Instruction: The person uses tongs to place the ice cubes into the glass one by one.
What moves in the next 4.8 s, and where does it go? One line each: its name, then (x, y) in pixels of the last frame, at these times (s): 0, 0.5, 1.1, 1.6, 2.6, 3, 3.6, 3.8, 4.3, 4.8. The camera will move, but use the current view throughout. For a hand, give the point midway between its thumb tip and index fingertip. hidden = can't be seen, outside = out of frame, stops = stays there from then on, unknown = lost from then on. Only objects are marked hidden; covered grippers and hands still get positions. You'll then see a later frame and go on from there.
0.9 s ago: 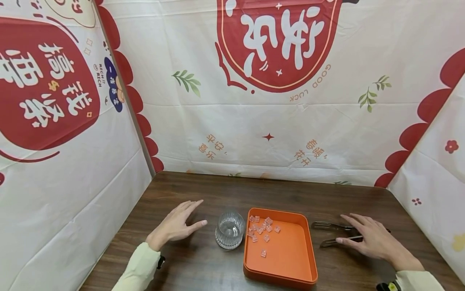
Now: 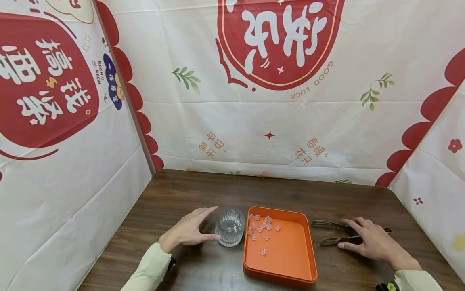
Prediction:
metal tongs: (347, 232) (348, 232) (348, 232) (350, 233) (354, 228) (353, 225) (346, 222) (342, 223) (330, 224) (317, 226)
left hand: (226, 221) (233, 224) (236, 227) (237, 225) (240, 223) stops
right hand: (347, 233) (347, 234) (348, 235) (349, 237) (349, 231) (347, 227) (339, 224) (335, 224) (324, 227) (311, 230)

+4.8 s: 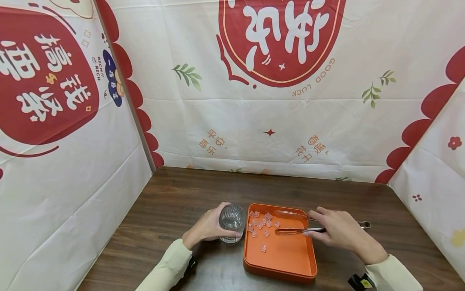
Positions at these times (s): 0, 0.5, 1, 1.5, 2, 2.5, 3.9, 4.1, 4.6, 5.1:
metal tongs: (318, 223) (307, 226) (302, 229) (301, 231) (302, 232) (302, 232) (299, 218) (295, 214) (287, 210) (281, 208)
clear ice cube: (266, 233) (266, 233) (266, 233) (266, 233) (266, 233) (266, 234) (257, 216) (253, 213) (245, 209) (239, 207)
right hand: (312, 226) (301, 230) (298, 234) (298, 236) (298, 236) (299, 238) (295, 223) (291, 220) (283, 216) (275, 213)

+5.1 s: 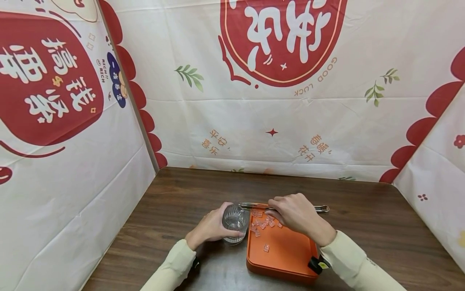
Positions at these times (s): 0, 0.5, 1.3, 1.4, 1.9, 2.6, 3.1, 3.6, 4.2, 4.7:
metal tongs: (283, 208) (280, 208) (286, 210) (288, 210) (297, 215) (302, 232) (302, 238) (303, 240) stops
right hand: (278, 213) (275, 213) (280, 213) (281, 213) (292, 219) (297, 238) (298, 245) stops

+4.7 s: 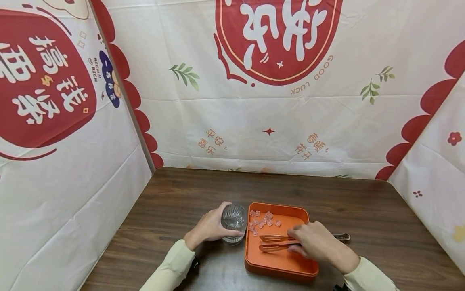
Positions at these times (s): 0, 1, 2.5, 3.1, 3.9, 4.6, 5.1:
metal tongs: (302, 241) (304, 242) (307, 234) (305, 227) (295, 213) (287, 210) (285, 210)
clear ice cube: (264, 245) (264, 242) (264, 232) (261, 224) (249, 212) (241, 209) (239, 209)
right hand: (298, 246) (300, 246) (302, 238) (300, 232) (291, 219) (282, 214) (281, 214)

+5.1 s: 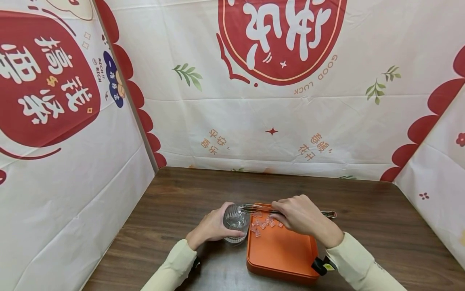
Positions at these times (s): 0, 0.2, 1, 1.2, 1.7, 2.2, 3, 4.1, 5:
metal tongs: (288, 211) (288, 211) (296, 213) (296, 214) (297, 221) (295, 227) (295, 232) (295, 234) (299, 228)
right hand: (283, 215) (283, 216) (290, 219) (291, 220) (291, 226) (291, 234) (291, 237) (292, 240) (295, 234)

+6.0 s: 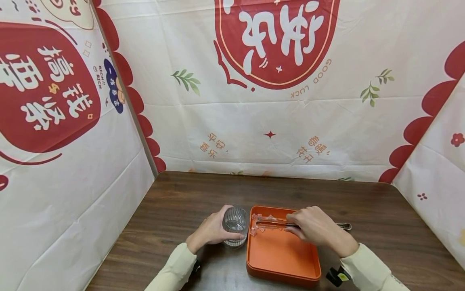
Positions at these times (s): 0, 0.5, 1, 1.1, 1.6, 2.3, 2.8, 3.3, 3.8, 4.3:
metal tongs: (302, 225) (300, 221) (297, 217) (296, 216) (291, 213) (286, 211) (284, 211) (287, 212) stops
clear ice cube: (258, 222) (256, 218) (252, 214) (251, 213) (245, 210) (240, 208) (237, 211) hidden hidden hidden
right hand: (297, 230) (295, 227) (293, 221) (292, 220) (286, 217) (282, 216) (280, 215) (283, 215) stops

